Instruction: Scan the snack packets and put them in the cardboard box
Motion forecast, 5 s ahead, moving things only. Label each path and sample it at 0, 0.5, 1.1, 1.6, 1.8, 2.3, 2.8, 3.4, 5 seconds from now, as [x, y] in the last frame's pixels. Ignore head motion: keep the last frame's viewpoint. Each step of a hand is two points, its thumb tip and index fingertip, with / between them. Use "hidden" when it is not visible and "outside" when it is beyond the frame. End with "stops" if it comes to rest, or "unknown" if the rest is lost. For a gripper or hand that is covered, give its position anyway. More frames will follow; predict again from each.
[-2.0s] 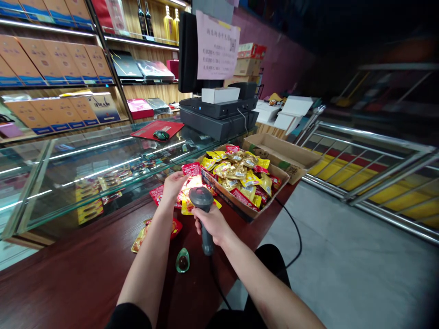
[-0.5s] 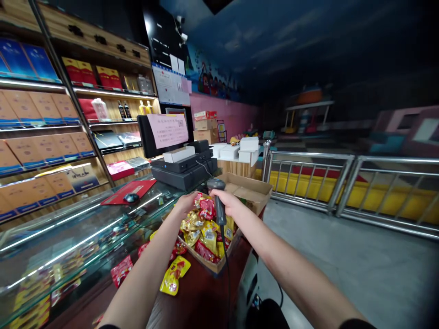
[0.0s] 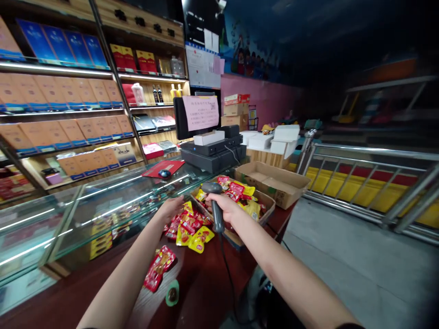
gray barcode scanner: [215, 204] [197, 223] [194, 230] [194, 239] [190, 254] [187, 261] [186, 263] [214, 239] [198, 242]
red snack packet: hidden [174, 221] [176, 223] [177, 229] [175, 225] [178, 222] [177, 223] [191, 235] hidden
left hand: [184, 196]/[185, 199] [179, 223]/[182, 225] [181, 228]/[182, 226] [179, 232]/[176, 232] [178, 227]/[175, 226] [180, 225]/[178, 223] [179, 224]/[177, 224] [186, 232]/[189, 234] [157, 230]/[161, 233]
right hand: [207, 199]/[208, 199] [188, 221]/[190, 220] [186, 229]/[185, 227] [185, 239]/[185, 236] [179, 252]/[179, 250] [177, 262]/[179, 265] [176, 263]/[178, 267] [205, 236]/[204, 232] [188, 240]/[186, 238]

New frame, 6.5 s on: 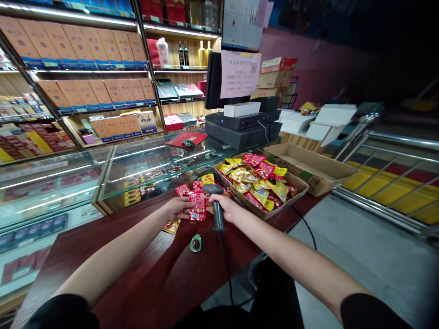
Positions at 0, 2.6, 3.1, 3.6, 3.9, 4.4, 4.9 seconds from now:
gray barcode scanner: [216, 204] [260, 155] [234, 174] [198, 190] [197, 190] [213, 193] [227, 206]
red snack packet: [182, 190] [182, 190] [182, 190] [182, 190] [183, 190] [195, 190] [211, 187]
left hand: [197, 204]/[196, 201] [232, 150]/[232, 155] [198, 161]/[201, 166] [176, 182]/[178, 184] [177, 186]/[180, 187] [193, 191]/[191, 190] [213, 188]/[208, 187]
right hand: [210, 201]/[208, 197] [252, 151]/[256, 151] [225, 166]/[229, 166] [190, 183]/[192, 182] [189, 184]/[191, 184] [205, 191]/[206, 190] [217, 204]/[217, 201]

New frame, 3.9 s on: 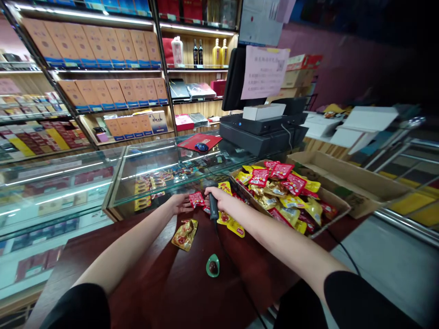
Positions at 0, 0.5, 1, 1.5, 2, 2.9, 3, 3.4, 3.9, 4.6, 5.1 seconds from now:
gray barcode scanner: [213, 201] [233, 209] [253, 229] [242, 252] [242, 251] [273, 218] [291, 217] [353, 222] [352, 215] [232, 213] [232, 219]
red snack packet: [197, 199] [211, 203] [230, 201] [229, 198] [227, 198] [242, 210] [258, 208] [307, 206] hidden hidden hidden
left hand: [190, 195]/[193, 196] [209, 203]/[206, 201] [232, 202]/[226, 199] [230, 199]/[224, 196] [229, 199]/[224, 196] [237, 201]/[237, 204] [247, 197]/[252, 202] [295, 195]/[297, 202] [276, 186]/[277, 192] [205, 195]/[207, 200] [217, 206]/[214, 207]
right hand: [204, 194]/[206, 194] [224, 206]/[225, 205] [240, 225]/[240, 221] [229, 249]/[233, 256] [230, 249]/[234, 255] [265, 212]/[262, 208] [281, 212]/[280, 207] [337, 214]/[330, 208] [335, 207]/[329, 201] [223, 207]/[226, 207] [224, 214]/[224, 212]

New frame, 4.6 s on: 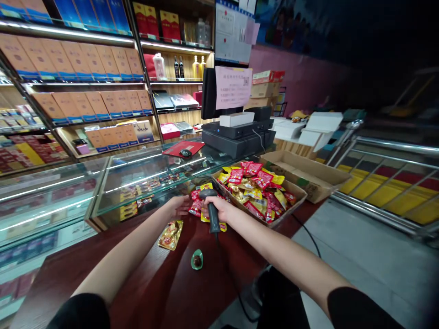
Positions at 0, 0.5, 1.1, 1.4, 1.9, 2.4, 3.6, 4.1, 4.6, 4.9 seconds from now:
gray barcode scanner: [211, 208] [213, 214] [210, 229] [207, 236] [205, 237] [209, 225] [271, 163] [254, 173] [218, 193] [219, 198]
red snack packet: [195, 208] [195, 210] [196, 198] [194, 194] [194, 196] [194, 198] [251, 164] hidden hidden hidden
left hand: [188, 196]/[191, 201] [200, 205]/[197, 207] [197, 200]/[197, 198] [196, 192]/[195, 190] [195, 195]/[194, 192] [195, 197]/[195, 195] [247, 161]/[241, 160] [222, 168]/[219, 168] [205, 187]/[202, 184] [210, 196]/[210, 194]
right hand: [203, 204]/[206, 204] [205, 210]/[205, 209] [198, 227]/[199, 225] [198, 236]/[200, 237] [195, 238]/[198, 239] [201, 224]/[201, 222] [262, 160]/[266, 160] [243, 169]/[247, 169] [210, 189]/[213, 187] [211, 193]/[213, 192]

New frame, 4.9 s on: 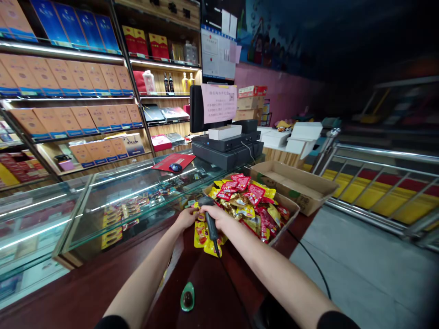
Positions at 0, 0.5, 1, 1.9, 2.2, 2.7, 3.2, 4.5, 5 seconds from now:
gray barcode scanner: [210, 218] [211, 241] [218, 248] [201, 278] [201, 279] [223, 245] [265, 211] [190, 252] [184, 257]
yellow snack packet: [199, 212] [195, 229] [196, 232] [187, 219] [186, 218] [195, 227] [238, 205] [255, 230] [255, 230]
gold snack packet: [158, 266] [158, 266] [158, 266] [158, 266] [158, 266] [158, 266] [158, 266] [158, 266] [165, 257]
left hand: [201, 215]/[201, 212] [197, 238]/[191, 236] [198, 237]/[195, 232] [193, 226]/[188, 217] [191, 224]/[187, 216] [199, 232]/[197, 225] [236, 204]/[239, 203] [152, 244]/[156, 237] [164, 252]/[167, 248]
right hand: [201, 212]/[203, 212] [204, 235]/[202, 232] [209, 249]/[206, 241] [190, 280]/[193, 286] [190, 282]/[192, 287] [212, 236]/[211, 231] [255, 203]/[258, 203] [180, 248]/[180, 246] [174, 254]/[174, 250]

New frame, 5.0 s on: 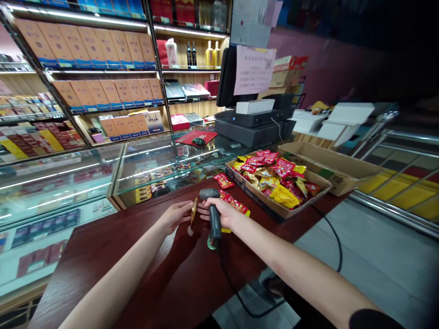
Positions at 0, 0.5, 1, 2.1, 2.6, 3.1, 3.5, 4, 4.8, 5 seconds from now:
gray barcode scanner: [213, 210] [241, 209] [242, 225] [246, 198] [268, 178] [328, 156] [316, 154] [245, 186] [226, 202] [233, 199]
gold snack packet: [194, 211] [217, 203] [220, 191] [220, 196] [239, 177] [292, 162] [290, 169] stops
red snack packet: [215, 200] [215, 200] [215, 200] [215, 200] [215, 200] [215, 200] [215, 200] [215, 200] [211, 200] [210, 192]
left hand: [196, 204]/[197, 203] [217, 200]/[218, 196] [221, 188]/[223, 185] [218, 193]/[221, 190] [226, 160]/[240, 171] [279, 136]/[290, 152] [258, 138]/[268, 151] [213, 179]/[214, 180] [218, 197]/[215, 197] [216, 192]/[213, 191]
right hand: [204, 207]/[204, 204] [231, 207]/[230, 202] [232, 223]/[233, 223] [239, 194]/[236, 190] [259, 173]/[256, 170] [315, 151]/[314, 150] [304, 149]/[302, 146] [236, 181]/[234, 179] [219, 198]/[218, 195] [224, 194]/[224, 191]

